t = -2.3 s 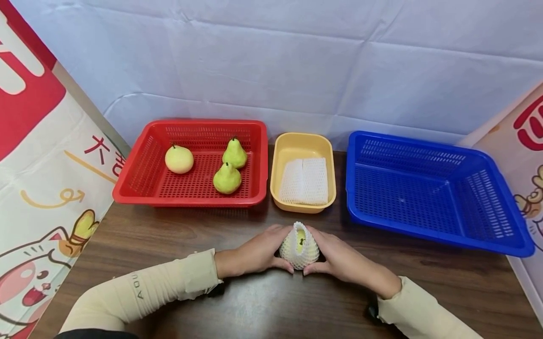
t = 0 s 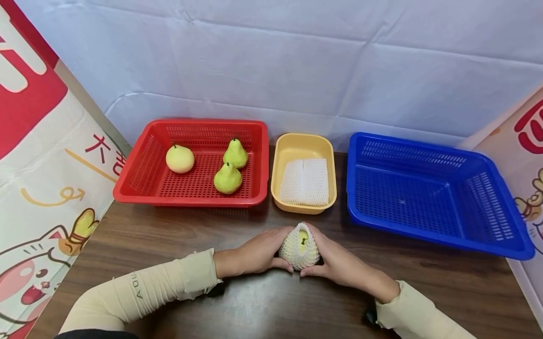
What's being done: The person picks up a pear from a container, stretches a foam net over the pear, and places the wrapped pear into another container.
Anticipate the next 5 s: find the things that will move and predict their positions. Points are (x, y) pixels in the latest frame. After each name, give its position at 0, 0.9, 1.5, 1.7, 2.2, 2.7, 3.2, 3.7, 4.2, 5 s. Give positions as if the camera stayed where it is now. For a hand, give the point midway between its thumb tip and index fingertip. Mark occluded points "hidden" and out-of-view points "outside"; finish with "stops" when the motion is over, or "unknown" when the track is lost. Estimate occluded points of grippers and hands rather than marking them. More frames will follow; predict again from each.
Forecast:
yellow pear in white foam net: (300, 249) (304, 236) (305, 237) (309, 235) (327, 218) (350, 199) (378, 171) (392, 153) (388, 158) (372, 175)
left hand: (304, 249) (305, 240) (305, 241) (303, 236) (282, 216) (267, 197) stops
right hand: (306, 245) (311, 235) (313, 234) (315, 230) (334, 213) (358, 195) (387, 164) (397, 146) (392, 155) (378, 171)

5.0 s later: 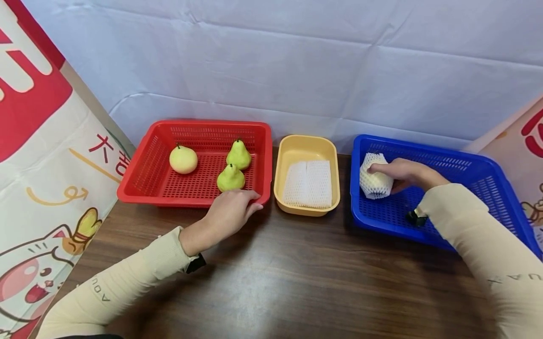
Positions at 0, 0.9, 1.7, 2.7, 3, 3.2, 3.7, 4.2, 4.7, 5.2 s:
right hand: (381, 174) (379, 172) (378, 173) (381, 171) (384, 171) (389, 163) (384, 169) (365, 206) (365, 219) (368, 223)

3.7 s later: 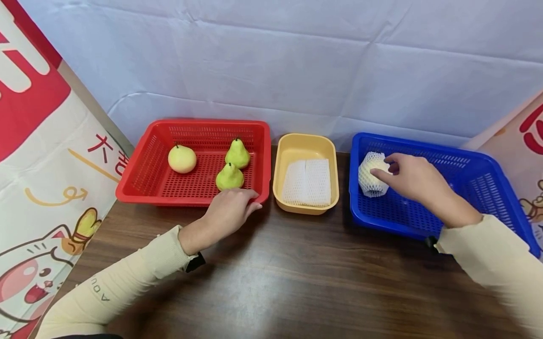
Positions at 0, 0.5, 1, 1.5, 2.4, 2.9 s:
right hand: (383, 167) (364, 204) (364, 218) (367, 221) stops

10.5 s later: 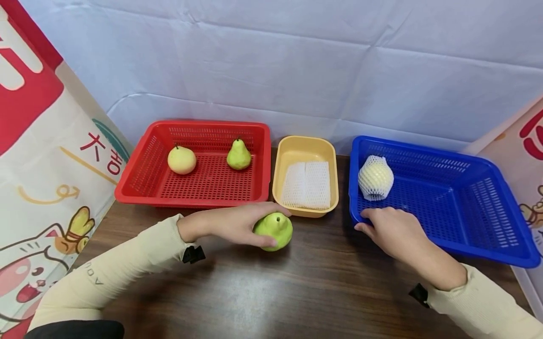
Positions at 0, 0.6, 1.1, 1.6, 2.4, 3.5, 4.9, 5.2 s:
green pear: (273, 232) (286, 244) (293, 250) (297, 253) stops
left hand: (290, 230) (302, 243) (308, 247) (313, 251) (315, 250) (314, 246) (278, 208) (266, 200)

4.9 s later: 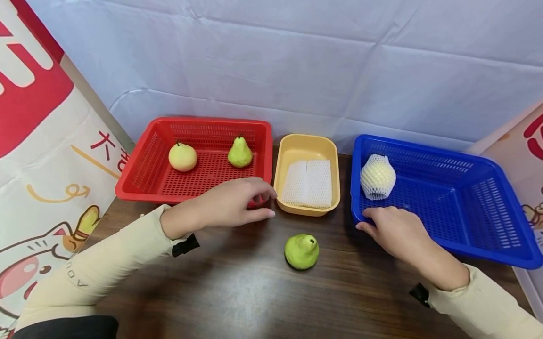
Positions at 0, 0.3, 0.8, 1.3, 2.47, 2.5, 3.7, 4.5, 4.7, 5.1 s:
left hand: (280, 207) (268, 198) (260, 208) (255, 209) stops
right hand: (368, 227) (368, 227) (368, 227) (365, 223) (363, 192) (362, 191) (310, 169) (304, 190) (301, 190) (300, 195)

